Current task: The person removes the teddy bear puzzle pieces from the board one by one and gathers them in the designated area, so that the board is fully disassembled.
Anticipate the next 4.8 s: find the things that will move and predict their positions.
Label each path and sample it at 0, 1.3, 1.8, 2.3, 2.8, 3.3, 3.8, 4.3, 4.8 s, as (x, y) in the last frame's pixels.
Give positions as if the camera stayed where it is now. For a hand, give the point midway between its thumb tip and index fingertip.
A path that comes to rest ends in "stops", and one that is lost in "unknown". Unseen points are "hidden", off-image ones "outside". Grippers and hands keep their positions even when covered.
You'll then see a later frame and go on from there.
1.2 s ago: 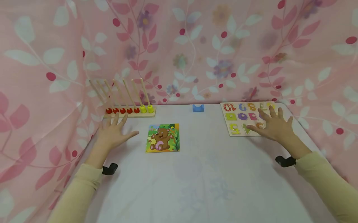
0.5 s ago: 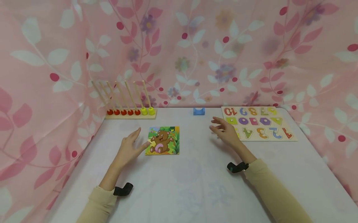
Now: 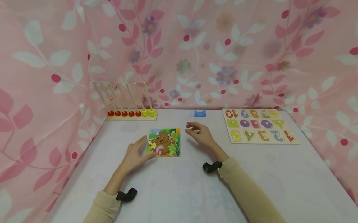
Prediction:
green and yellow corner puzzle piece: (172, 133) (172, 133) (173, 133) (173, 132) (174, 131) (173, 131) (174, 131) (189, 128) (210, 130)
left hand: (149, 145) (163, 142) stops
right hand: (186, 127) (175, 132) (173, 133) (173, 133) (173, 132) (173, 131) (174, 129) (190, 125) (212, 127)

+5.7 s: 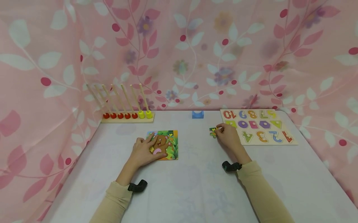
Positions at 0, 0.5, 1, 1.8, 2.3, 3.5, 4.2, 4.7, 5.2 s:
brown and green bear-head puzzle piece: (162, 134) (162, 134) (162, 134) (162, 134) (162, 134) (162, 134) (162, 134) (163, 133) (182, 127)
right hand: (215, 130) (215, 130) (215, 130) (207, 127) (171, 134) (165, 136) (165, 134) (166, 132) (185, 126)

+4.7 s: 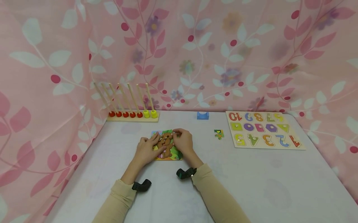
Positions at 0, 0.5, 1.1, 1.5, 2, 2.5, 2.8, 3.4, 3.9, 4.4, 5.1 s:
brown and green bear-head puzzle piece: (168, 133) (187, 128) (206, 131) stops
left hand: (161, 142) (161, 142) (161, 142) (161, 142) (161, 142) (157, 143) (156, 147) stops
right hand: (171, 133) (191, 127) (211, 130) (213, 130) (215, 126) (200, 128) (183, 128) (161, 134) stops

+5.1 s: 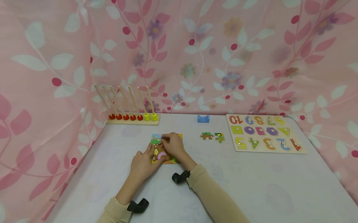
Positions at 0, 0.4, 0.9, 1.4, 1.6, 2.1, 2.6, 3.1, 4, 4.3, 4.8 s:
blue and green corner puzzle piece: (157, 138) (156, 138) (156, 139) (156, 139) (156, 138) (156, 139) (162, 138) (192, 133) stops
right hand: (160, 139) (160, 137) (160, 137) (159, 137) (159, 136) (159, 136) (165, 132) (193, 128) (196, 129) (194, 129) (175, 143)

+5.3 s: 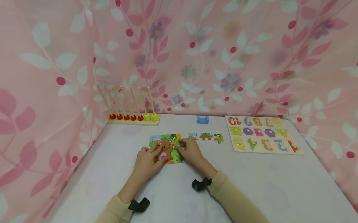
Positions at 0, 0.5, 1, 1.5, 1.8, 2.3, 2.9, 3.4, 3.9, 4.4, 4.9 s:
green puzzle piece with bear paw: (175, 147) (175, 148) (176, 148) (175, 148) (175, 147) (176, 147) (175, 147) (175, 146) (175, 146) (176, 146) (201, 140)
right hand: (175, 146) (175, 147) (176, 147) (177, 147) (177, 146) (177, 144) (175, 148) (174, 148) (174, 148) (175, 147) (202, 141)

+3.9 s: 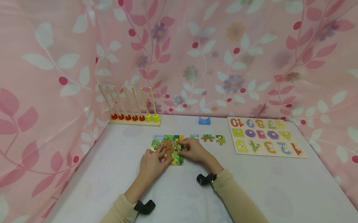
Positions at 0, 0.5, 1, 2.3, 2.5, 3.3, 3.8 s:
green puzzle piece with bear paw: (177, 147) (178, 147) (202, 141) (222, 150) stops
right hand: (175, 149) (176, 148) (203, 142) (224, 152) (225, 151) (184, 146) (169, 146)

